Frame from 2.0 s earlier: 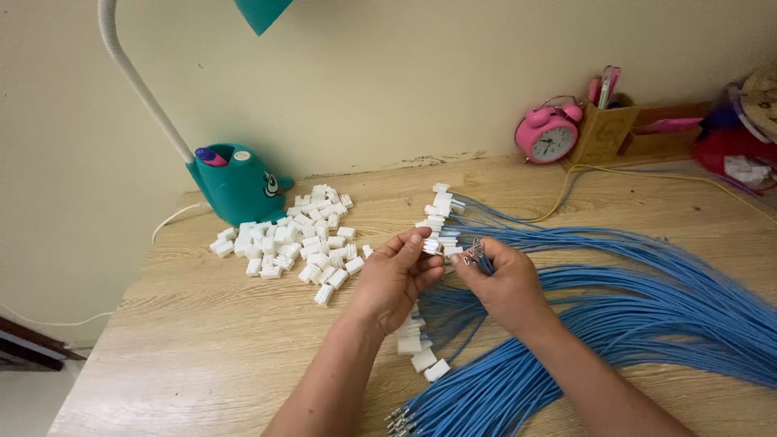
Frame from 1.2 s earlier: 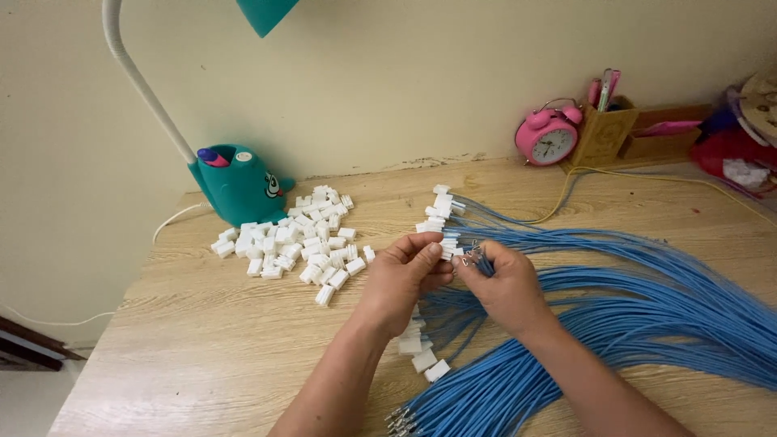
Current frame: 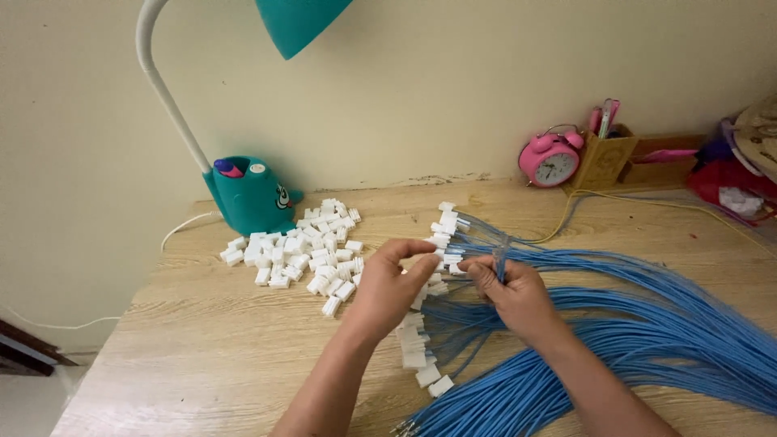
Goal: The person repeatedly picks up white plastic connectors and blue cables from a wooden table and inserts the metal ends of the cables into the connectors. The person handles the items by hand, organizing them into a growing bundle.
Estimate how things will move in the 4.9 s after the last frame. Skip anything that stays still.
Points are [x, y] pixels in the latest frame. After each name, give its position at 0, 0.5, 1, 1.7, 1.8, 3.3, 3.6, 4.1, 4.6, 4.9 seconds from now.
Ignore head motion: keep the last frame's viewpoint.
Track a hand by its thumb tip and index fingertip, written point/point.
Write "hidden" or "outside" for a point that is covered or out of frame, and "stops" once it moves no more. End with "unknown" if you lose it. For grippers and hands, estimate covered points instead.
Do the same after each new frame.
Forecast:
white plastic connector: [375, 266] [375, 266] [375, 266] [375, 266] [375, 266] [428, 247] [422, 245] [430, 254] stops
small bunch of blue cables with metal ends: [500, 266] [481, 277] [492, 271] [489, 274] [489, 273] [494, 274] [494, 272] [498, 276] [496, 277] [492, 276]
left hand: [441, 261]/[438, 248] [472, 267]/[469, 259] [446, 261]/[457, 257] [356, 279]/[361, 263] [361, 284]/[364, 268] [427, 253]/[426, 228] [421, 250]/[421, 228] [425, 253]/[431, 242] stops
right hand: [475, 262]/[465, 266] [465, 276]/[461, 284] [471, 270]/[465, 279] [465, 271]/[465, 274] [466, 270]/[463, 273] [468, 269]/[466, 272] [473, 270]/[470, 277] [465, 272]/[469, 268] [463, 275]/[468, 269] [462, 280]/[465, 275]

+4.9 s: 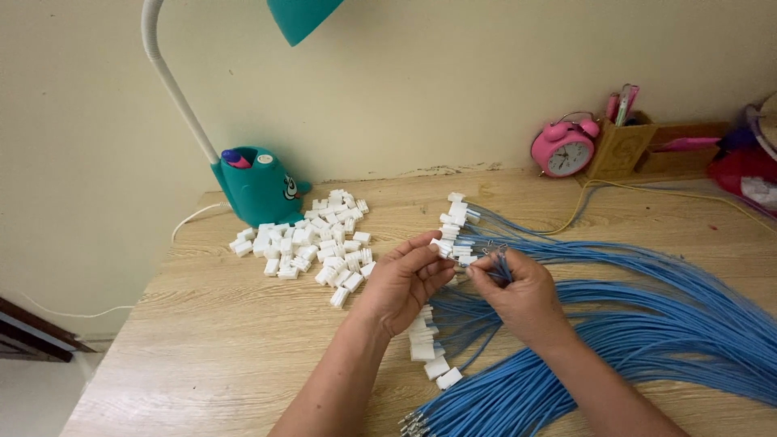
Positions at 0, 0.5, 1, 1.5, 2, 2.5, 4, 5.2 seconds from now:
white plastic connector: [441, 248] [442, 249] [445, 249] [452, 254] [453, 256] [442, 278] hidden hidden
white plastic connector: [368, 269] [368, 269] [368, 269] [368, 269] [368, 269] hidden hidden [440, 248]
left hand: [437, 248]/[441, 235] [439, 249]/[440, 237] [439, 247]/[443, 240] [450, 254]/[450, 246] [458, 255]/[456, 249] [439, 259]/[438, 254] [367, 276]/[368, 259] [436, 246]/[441, 238]
right hand: [472, 271]/[475, 267] [472, 272]/[476, 272] [470, 268]/[473, 267] [471, 265]/[477, 272] [475, 269]/[478, 282] [480, 257]/[470, 263] [469, 273]/[468, 272] [473, 265]/[471, 259]

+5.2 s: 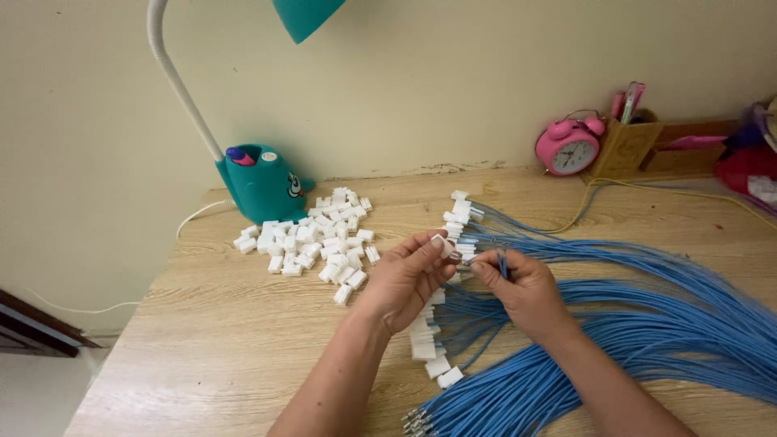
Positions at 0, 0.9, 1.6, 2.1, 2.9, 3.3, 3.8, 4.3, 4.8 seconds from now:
white plastic connector: [443, 245] [445, 246] [444, 243] [448, 247] [451, 249] [458, 252] stops
left hand: [439, 243]/[444, 235] [436, 243]/[445, 231] [437, 242]/[440, 231] [438, 243]/[445, 233] [444, 248]/[446, 238] [452, 251]/[452, 242] stops
right hand: [475, 262]/[474, 256] [473, 266]/[473, 265] [476, 268]/[478, 262] [476, 268]/[478, 265] [475, 264]/[476, 263] [473, 258]/[477, 267] [475, 262]/[477, 275] [478, 262]/[479, 274] [474, 262]/[473, 267]

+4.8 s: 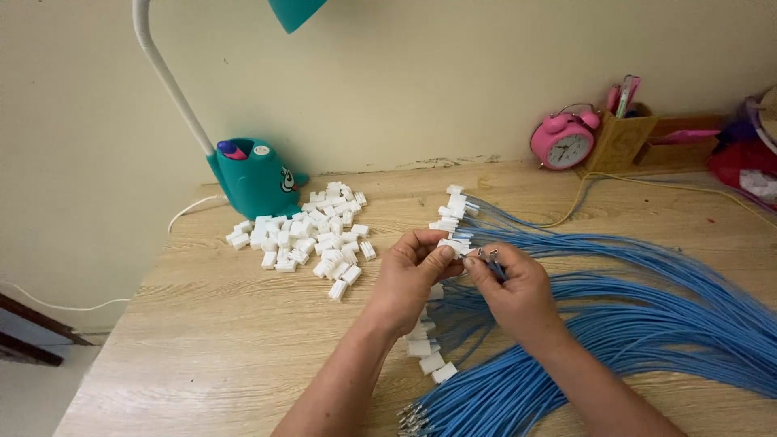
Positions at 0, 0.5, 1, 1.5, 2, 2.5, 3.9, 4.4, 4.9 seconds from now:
white plastic connector: [450, 248] [451, 247] [450, 248] [455, 251] [420, 279] hidden hidden hidden hidden
white plastic connector: [368, 250] [368, 250] [368, 250] [368, 250] [368, 250] [368, 250] hidden hidden [427, 238]
small bunch of blue cables with metal ends: [495, 267] [495, 266] [494, 268] [493, 270] [500, 256] [476, 269] [487, 254] [485, 258] [490, 268]
left hand: [449, 249]/[447, 239] [449, 248]/[446, 237] [449, 250]/[446, 239] [456, 252]/[452, 240] [432, 253]/[424, 229] [457, 247]/[458, 238] [362, 247]/[370, 238] [376, 260]/[371, 247] [424, 232]/[427, 218]

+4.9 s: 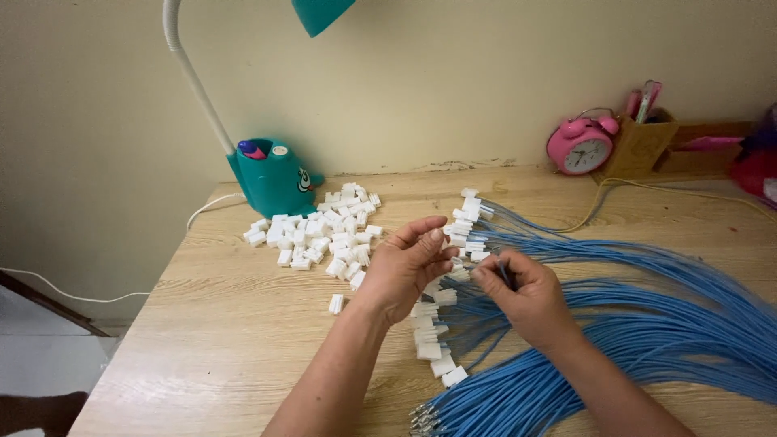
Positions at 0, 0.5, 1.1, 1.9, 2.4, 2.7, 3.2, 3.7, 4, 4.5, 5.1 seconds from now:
white plastic connector: [442, 240] [447, 240] [452, 243] [456, 245] [462, 250] [465, 250] hidden hidden hidden hidden hidden
small bunch of blue cables with metal ends: [505, 272] [506, 271] [514, 270] [512, 271] [506, 274] [504, 272] [497, 266] [493, 268] [494, 269] [497, 268] [488, 272]
left hand: [439, 234]/[442, 220] [443, 238]/[452, 222] [444, 236]/[452, 227] [451, 240]/[451, 236] [465, 244]/[463, 243] [470, 248]/[464, 244] [487, 257]/[480, 233] [457, 244]/[466, 243] [456, 240]/[466, 239] [452, 241]/[458, 239] [343, 310]/[337, 293]
right hand: [478, 272]/[481, 277] [487, 266]/[486, 274] [482, 265]/[483, 265] [482, 267]/[482, 267] [483, 266]/[483, 276] [482, 265]/[487, 278] [479, 258]/[478, 280] [477, 269]/[481, 261] [486, 260]/[485, 262] [484, 261]/[482, 263] [480, 269]/[477, 268]

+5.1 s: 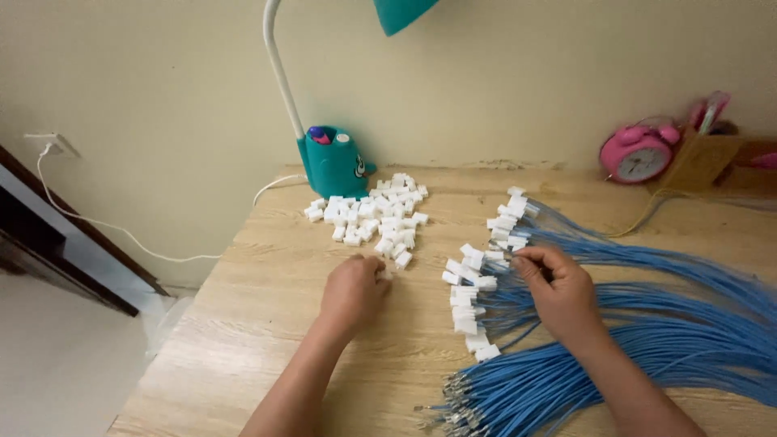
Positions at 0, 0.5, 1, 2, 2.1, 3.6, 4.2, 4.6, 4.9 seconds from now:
white plastic connector: [384, 274] [481, 235] [484, 246] [485, 241] [485, 241] [485, 243] [493, 249] [495, 250] [503, 254]
left hand: [386, 285]/[381, 270] [483, 241]/[479, 228] [477, 240]/[485, 234] [480, 241]/[482, 232] [480, 241]/[481, 235] [484, 240]/[482, 239] [492, 249]/[489, 244] [494, 249]/[493, 245] [501, 255]/[497, 249]

